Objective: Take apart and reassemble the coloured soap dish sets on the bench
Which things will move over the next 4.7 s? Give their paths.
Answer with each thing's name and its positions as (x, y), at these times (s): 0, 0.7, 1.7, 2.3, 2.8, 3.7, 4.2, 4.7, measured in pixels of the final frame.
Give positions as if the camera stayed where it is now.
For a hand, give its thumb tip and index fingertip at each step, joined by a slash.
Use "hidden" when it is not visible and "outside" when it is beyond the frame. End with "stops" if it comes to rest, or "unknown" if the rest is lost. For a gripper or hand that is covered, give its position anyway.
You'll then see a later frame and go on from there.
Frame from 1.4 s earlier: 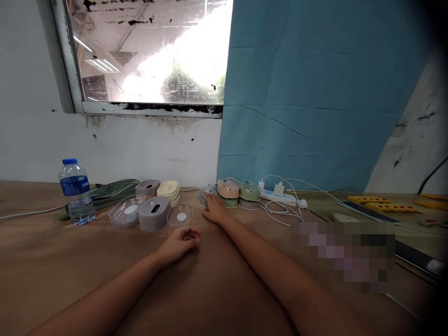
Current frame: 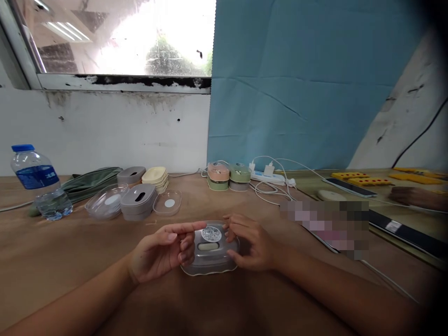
grey slotted soap dish tray: (209, 254) (205, 241) (208, 250) (204, 249) stops
clear soap dish lid: (210, 238) (211, 233) (209, 236) (184, 216) (185, 215) (173, 192) (170, 199) (169, 201)
left hand: (178, 238)/(204, 226) (182, 269)/(225, 255) (193, 270)/(197, 223) (168, 215)/(175, 207) (171, 233)/(190, 215) (167, 210)/(172, 205) (171, 210)/(174, 206) (166, 213)/(168, 212)
right hand: (230, 251)/(231, 246) (228, 251)/(229, 260) (226, 277)/(213, 219) (225, 275)/(219, 203) (223, 276)/(212, 239) (222, 276)/(212, 247) (222, 276)/(212, 247) (226, 283)/(208, 242)

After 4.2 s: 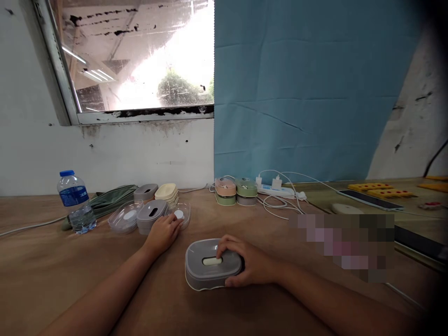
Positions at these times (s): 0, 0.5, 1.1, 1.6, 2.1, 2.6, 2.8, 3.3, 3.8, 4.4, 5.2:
grey slotted soap dish tray: (212, 262) (212, 263) (213, 256) (216, 250) (203, 225) (194, 189) (198, 195) (193, 195) (186, 195) stops
cream soap dish base: (212, 261) (212, 261) (213, 254) (213, 268) (219, 258) (227, 230) (223, 231) (212, 214) (204, 201) stops
left hand: (181, 225)/(184, 221) (176, 228)/(178, 227) (184, 240)/(190, 224) (197, 267)/(205, 254) (185, 229)/(186, 230) (198, 192)/(195, 189) (199, 195)/(196, 194) (195, 200)/(191, 198) (186, 229)/(192, 219) (173, 226)/(183, 221) (176, 230)/(183, 219)
right hand: (230, 289)/(219, 261) (234, 297)/(216, 256) (231, 283)/(217, 238) (232, 278)/(222, 223) (240, 277)/(227, 220) (234, 247)/(238, 235) (239, 249)/(232, 234) (218, 227)/(212, 223) (207, 214)/(206, 209) (205, 209)/(206, 203) (224, 196)/(221, 185)

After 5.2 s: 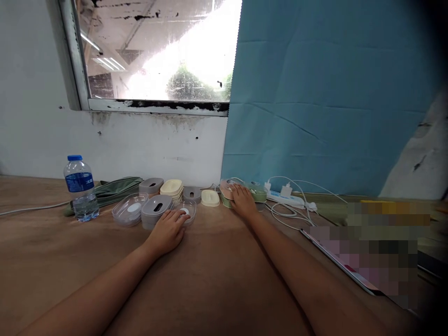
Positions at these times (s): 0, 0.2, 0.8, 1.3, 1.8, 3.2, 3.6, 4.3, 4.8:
pink slotted soap dish tray: (228, 190) (227, 193) (224, 241) (227, 256) (228, 258) (232, 262) stops
clear soap dish lid: (228, 185) (229, 187) (222, 229) (222, 243) (224, 241) (238, 248) (136, 192) (129, 206) (130, 206)
left hand: (182, 228)/(191, 218) (182, 229)/(191, 218) (206, 243)/(218, 225) (212, 270)/(215, 232) (214, 258)/(213, 231) (227, 271)/(240, 269) (135, 203)/(136, 200) (121, 212)/(128, 208) (124, 217)/(130, 210)
right hand: (233, 198)/(230, 187) (234, 200)/(231, 190) (250, 256)/(233, 240) (263, 279)/(241, 250) (250, 271)/(238, 240) (253, 225)/(252, 230) (252, 230)/(252, 235) (247, 237)/(249, 241) (246, 241)/(247, 242)

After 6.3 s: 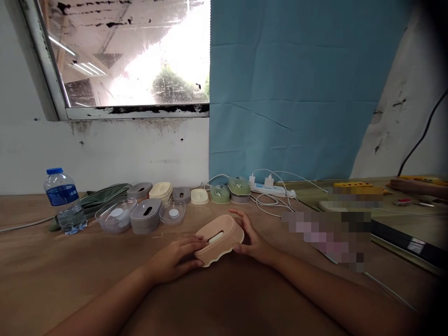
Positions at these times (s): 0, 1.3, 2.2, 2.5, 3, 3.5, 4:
pink slotted soap dish tray: (218, 238) (145, 203) stops
cream soap dish base: (220, 255) (218, 246) (214, 243) (207, 225) (196, 192) (194, 191) (198, 194)
left hand: (200, 265)/(210, 246) (151, 212)/(151, 205) (166, 226)/(176, 216) (163, 225)/(175, 219) (165, 226)/(175, 220) stops
right hand: (236, 248)/(231, 211) (235, 259)/(223, 228) (237, 258)/(226, 248) (222, 240)/(219, 236) (198, 197)/(198, 193) (192, 201)/(189, 194) (187, 201)/(181, 197)

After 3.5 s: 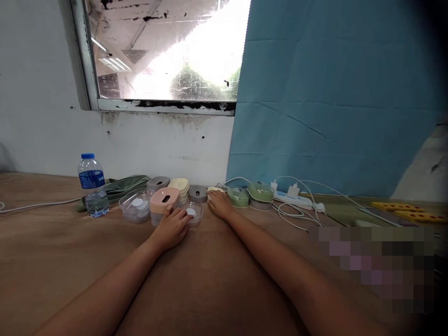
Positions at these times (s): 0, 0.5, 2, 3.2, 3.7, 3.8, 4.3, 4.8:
green slotted soap dish tray: (239, 199) (239, 199) (241, 232) (238, 249) (241, 251) stops
clear soap dish lid: (239, 192) (239, 192) (240, 221) (239, 226) (248, 234) (245, 235) (153, 179) (140, 202)
left hand: (188, 225)/(194, 219) (186, 225)/(193, 218) (187, 236)/(186, 240) (217, 252)/(218, 225) (224, 267)/(251, 273) (224, 263)/(247, 267) (157, 192)/(159, 189) (148, 202)/(144, 201)
right hand: (210, 200)/(207, 194) (205, 200)/(198, 195) (256, 243)/(255, 231) (262, 243)/(253, 224) (261, 228)/(258, 227) (260, 231)/(257, 227) (262, 234)/(260, 235) (257, 238)/(257, 241)

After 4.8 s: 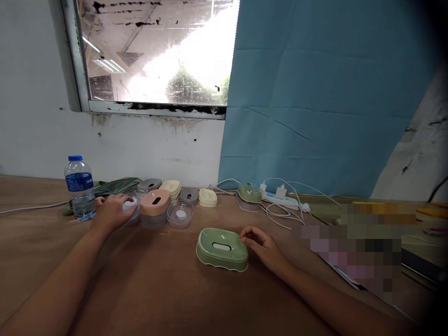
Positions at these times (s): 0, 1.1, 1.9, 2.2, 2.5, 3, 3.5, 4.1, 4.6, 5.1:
green slotted soap dish tray: (222, 249) (224, 251) (228, 238) (222, 190) (201, 183) (199, 189) stops
cream soap dish base: (222, 247) (223, 249) (229, 262) (227, 245) (226, 245) (227, 246) (228, 246) (227, 247) (227, 246) (226, 251)
left hand: (137, 204)/(133, 203) (198, 257)/(210, 238) (206, 245)/(209, 237) (211, 188)/(209, 190) (201, 190)/(199, 189) (198, 196)/(196, 195) (196, 197)/(195, 195) (197, 196)/(196, 195) (199, 194)/(195, 194) (198, 190)/(198, 186)
right hand: (242, 238)/(242, 240) (240, 279)/(226, 243) (253, 274)/(237, 224) (241, 268)/(241, 215) (239, 274)/(228, 240) (239, 275)/(229, 244) (239, 275)/(229, 244) (238, 273)/(228, 244) (238, 273)/(228, 244) (253, 276)/(231, 249)

